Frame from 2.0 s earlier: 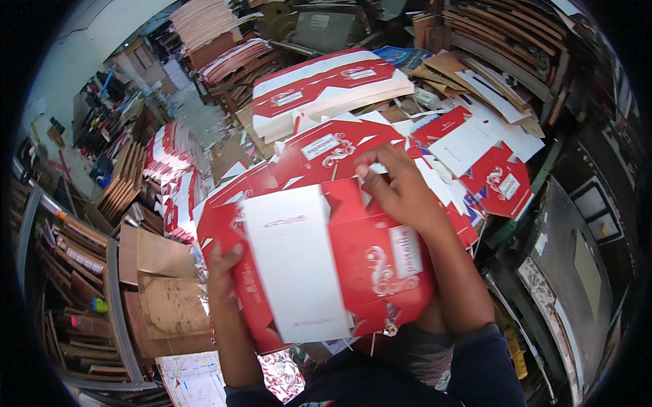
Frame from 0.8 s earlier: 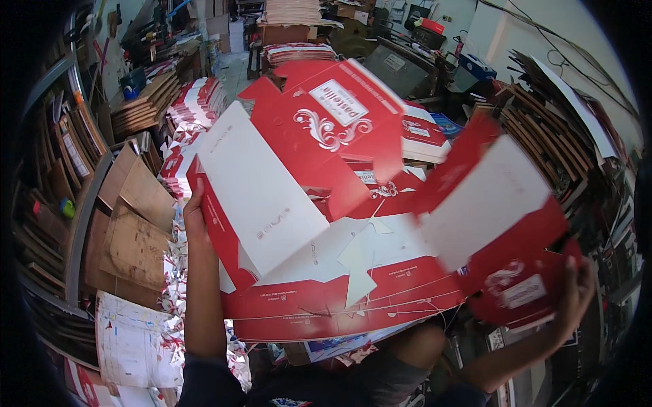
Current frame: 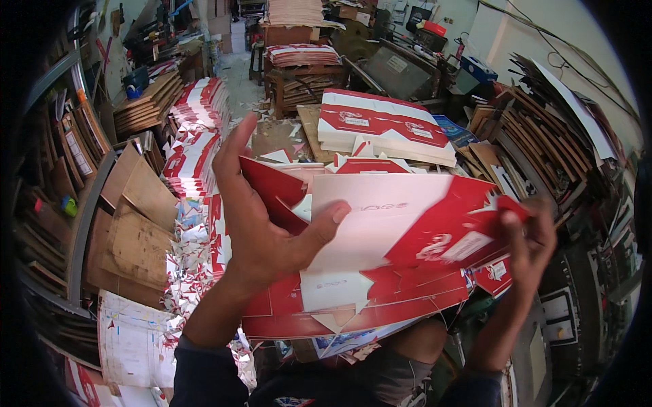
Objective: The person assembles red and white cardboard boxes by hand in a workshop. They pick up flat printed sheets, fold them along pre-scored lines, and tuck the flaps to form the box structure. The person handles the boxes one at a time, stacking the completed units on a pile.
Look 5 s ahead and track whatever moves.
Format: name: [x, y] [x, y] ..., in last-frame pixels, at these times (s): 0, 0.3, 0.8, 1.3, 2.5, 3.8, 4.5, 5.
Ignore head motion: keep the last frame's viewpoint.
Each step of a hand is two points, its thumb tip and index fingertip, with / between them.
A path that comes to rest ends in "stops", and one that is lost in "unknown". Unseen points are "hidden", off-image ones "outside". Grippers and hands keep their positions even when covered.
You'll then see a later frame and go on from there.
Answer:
red and white flat box blanks: [277, 191] [270, 191] [260, 191] hidden hidden hidden hidden hidden
red and white flat box blanks: [402, 222] [398, 227] [400, 241] [416, 245] [415, 249] [398, 262] [370, 250] [354, 253]
left hand: [327, 198]/[244, 119] [357, 209]/[354, 111] [400, 227]/[390, 175] [356, 223]/[339, 159] [403, 205]/[393, 192] [365, 216]/[370, 193] [336, 193]/[319, 165] [276, 243]/[260, 222]
right hand: [515, 215]/[522, 213] [485, 216]/[494, 212] [461, 232]/[471, 213] [480, 229]/[499, 191] [432, 221]/[436, 206] [573, 171]/[558, 164] [434, 237]/[442, 228] [413, 231]/[429, 236]

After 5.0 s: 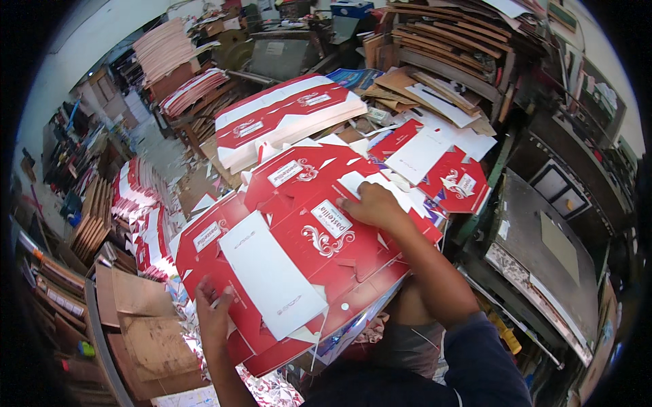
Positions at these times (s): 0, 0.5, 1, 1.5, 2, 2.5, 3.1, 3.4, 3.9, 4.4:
red and white flat box blanks: [293, 259] [258, 222] [260, 222] [266, 231] [269, 229] [266, 227] [266, 225] [290, 217] [432, 122] [428, 164]
left hand: [226, 290]/[208, 278] [164, 276]/[156, 258] [167, 265]/[155, 247] [164, 275]/[148, 254] [212, 283]/[192, 262] [216, 281]/[198, 262] [213, 280]/[198, 261] [215, 272]/[200, 249] [381, 85]/[356, 77] [400, 141]/[379, 142]
right hand: [341, 203]/[364, 196] [357, 164]/[353, 151] [351, 189]/[352, 165] [346, 213]/[344, 179] [357, 219]/[357, 189] [444, 183]/[455, 174] [443, 221]/[450, 214] [413, 233]/[409, 181] [500, 150]/[493, 148] [476, 188]/[473, 193]

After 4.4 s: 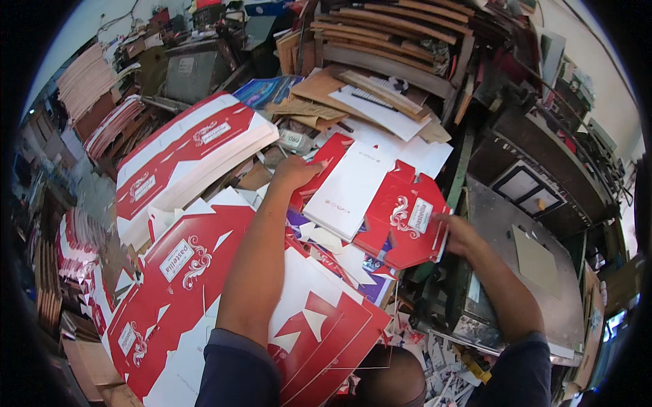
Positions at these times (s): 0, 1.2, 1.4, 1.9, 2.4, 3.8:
red and white flat box blanks: [369, 195] [365, 163] [364, 161] [364, 164] [371, 171] [367, 175]
left hand: [329, 170]/[303, 172] [302, 142]/[299, 115] [305, 147]/[301, 126] [304, 104]/[277, 73] [377, 141]/[377, 119] [368, 167]/[369, 138]
right hand: [435, 218]/[431, 221] [448, 201]/[452, 178] [445, 202]/[449, 181] [443, 201]/[445, 185] [442, 204]/[443, 188] [440, 206]/[439, 195]

